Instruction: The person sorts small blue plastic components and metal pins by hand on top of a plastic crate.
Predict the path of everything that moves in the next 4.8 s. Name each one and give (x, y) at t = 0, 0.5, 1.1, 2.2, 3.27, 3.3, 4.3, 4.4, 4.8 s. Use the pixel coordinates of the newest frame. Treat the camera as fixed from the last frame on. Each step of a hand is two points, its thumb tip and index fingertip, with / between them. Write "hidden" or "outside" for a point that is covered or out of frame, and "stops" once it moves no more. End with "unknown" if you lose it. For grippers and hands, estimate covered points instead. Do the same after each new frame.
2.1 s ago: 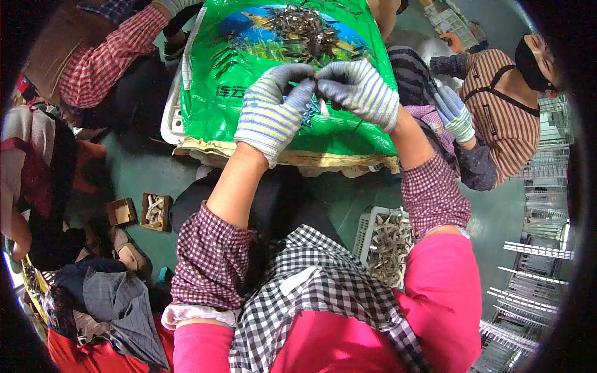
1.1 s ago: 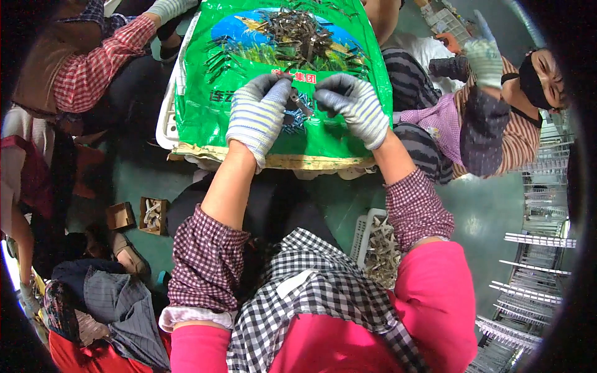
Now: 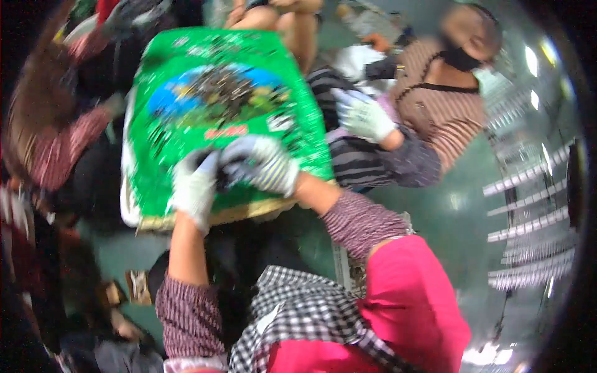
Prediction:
bent flat metal strip: hidden hidden (223, 152) (231, 172) (242, 161) (244, 161) (273, 148) (288, 146) hidden
left hand: (216, 152)/(217, 149) (225, 158)/(226, 152) (222, 147)/(228, 148) (229, 166)/(226, 156) (241, 158)/(242, 147) (243, 157)/(244, 146) (269, 152)/(269, 134) (279, 153)/(283, 135) (306, 180)/(317, 163)
right hand: (229, 170)/(227, 163) (245, 178)/(227, 169) (240, 165)/(237, 158) (248, 175)/(236, 169) (248, 161)/(250, 156) (250, 160)/(252, 155) (276, 149)/(273, 137) (288, 150)/(284, 138) (307, 174)/(309, 159)

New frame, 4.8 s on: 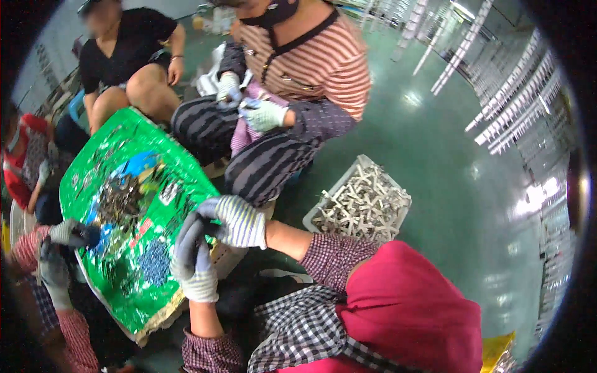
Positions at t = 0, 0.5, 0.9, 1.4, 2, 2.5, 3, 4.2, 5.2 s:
bent flat metal strip: hidden hidden hidden hidden hidden hidden hidden (122, 199) (117, 239)
left hand: (202, 242)/(197, 223) (248, 256)/(248, 242) (263, 273)/(258, 253) (285, 319)/(276, 303) (199, 280)/(179, 269) (137, 249)/(122, 237) (168, 253)/(153, 240) (114, 227)/(125, 222) (114, 238)/(115, 228)
right hand: (205, 231)/(197, 218) (249, 245)/(238, 234) (258, 263)/(250, 242) (271, 301)/(263, 282) (138, 195)/(136, 190) (96, 230)/(96, 222) (89, 191)/(91, 184) (124, 189)/(123, 186) (182, 252)/(178, 244)

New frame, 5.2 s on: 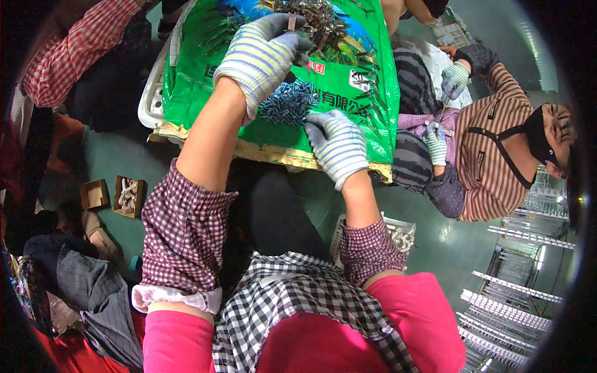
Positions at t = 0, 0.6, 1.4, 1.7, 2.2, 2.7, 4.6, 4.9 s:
bent flat metal strip: (297, 39) (311, 77) (319, 87) hidden hidden hidden (317, 129) (316, 123)
left hand: (302, 35)/(308, 30) (315, 57)/(324, 56) (318, 86)/(325, 78) (326, 99)/(338, 87) (336, 108)/(342, 91) (342, 110)/(348, 93) (308, 118)/(317, 104) (310, 128)/(319, 110)
right hand: (310, 128)/(312, 119) (316, 84)/(317, 80) (317, 100)/(318, 90) (317, 104)/(319, 95) (331, 104)/(338, 95) (334, 106)/(338, 89) (318, 128)/(320, 117) (319, 124)/(320, 116)

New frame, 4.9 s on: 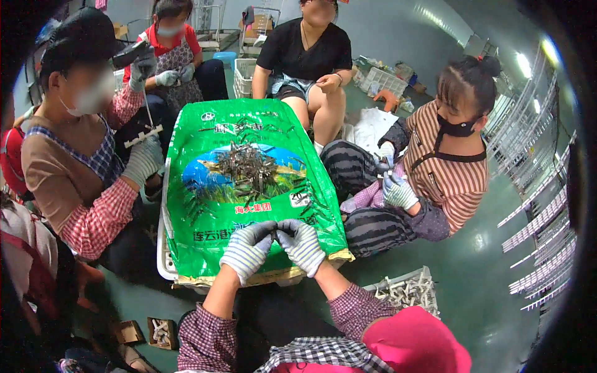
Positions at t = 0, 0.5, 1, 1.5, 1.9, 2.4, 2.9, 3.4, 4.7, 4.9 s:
bent flat metal strip: hidden hidden hidden hidden hidden hidden hidden (287, 258) (227, 355) (250, 355)
left hand: (272, 239)/(274, 226) (273, 240)/(276, 226) (258, 223)/(247, 200) (236, 215)/(224, 194) (254, 216)/(247, 196) (271, 223)/(269, 208) (273, 212)/(271, 201) (282, 248)/(274, 231) (201, 340)/(221, 325) (228, 341)/(250, 323)
right hand: (277, 234)/(277, 230) (280, 233)/(280, 224) (274, 196)/(273, 192) (197, 168)/(202, 164) (206, 145)/(210, 141) (224, 155)/(233, 151) (258, 138)/(259, 142) (297, 254)/(294, 251) (272, 306)/(260, 302) (270, 284)/(265, 286)

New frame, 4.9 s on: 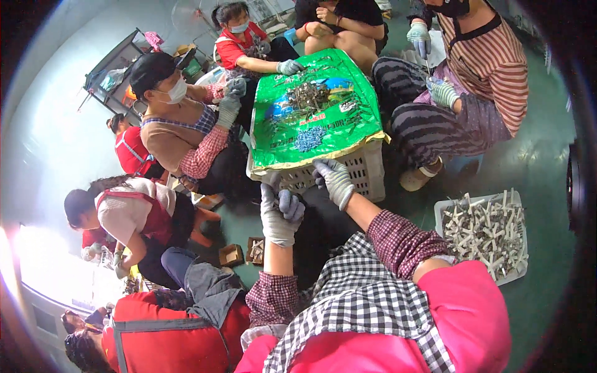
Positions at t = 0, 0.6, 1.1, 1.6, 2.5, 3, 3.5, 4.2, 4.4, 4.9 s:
bent flat metal strip: (278, 202) (297, 178) (345, 135) (331, 136) (314, 136) (296, 131) (293, 138) stops
left hand: (261, 185)/(277, 172) (287, 158)/(302, 153) (334, 117)/(342, 111) (340, 115)/(340, 102) (300, 119)/(299, 119) (290, 129)/(294, 124) (285, 132)/(291, 125) stops
right hand: (314, 160)/(312, 164) (317, 168)/(315, 172) (346, 144)/(344, 140) (326, 149)/(329, 139) (329, 144)/(327, 140) (298, 126)/(296, 125) (292, 133)/(291, 132) stops

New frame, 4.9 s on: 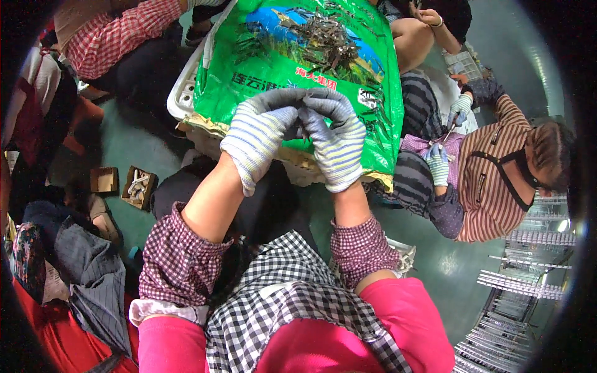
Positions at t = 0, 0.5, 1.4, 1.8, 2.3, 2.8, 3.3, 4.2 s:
bent flat metal strip: hidden hidden hidden (339, 72) (296, 83) (290, 94) (289, 105) (290, 108)
left hand: (299, 112)/(306, 94) (298, 107)/(311, 97) (310, 103)/(287, 79) (320, 110)/(315, 95) (290, 89)/(285, 64) (277, 80)/(273, 69) (274, 86)/(283, 81) (284, 93)/(294, 92)
right hand: (304, 111)/(306, 104) (303, 113)/(308, 108) (387, 74)/(389, 70) (345, 70)/(350, 65) (296, 97)/(297, 93) (333, 141)/(332, 131) (333, 123)/(334, 119) (333, 115)/(335, 113)

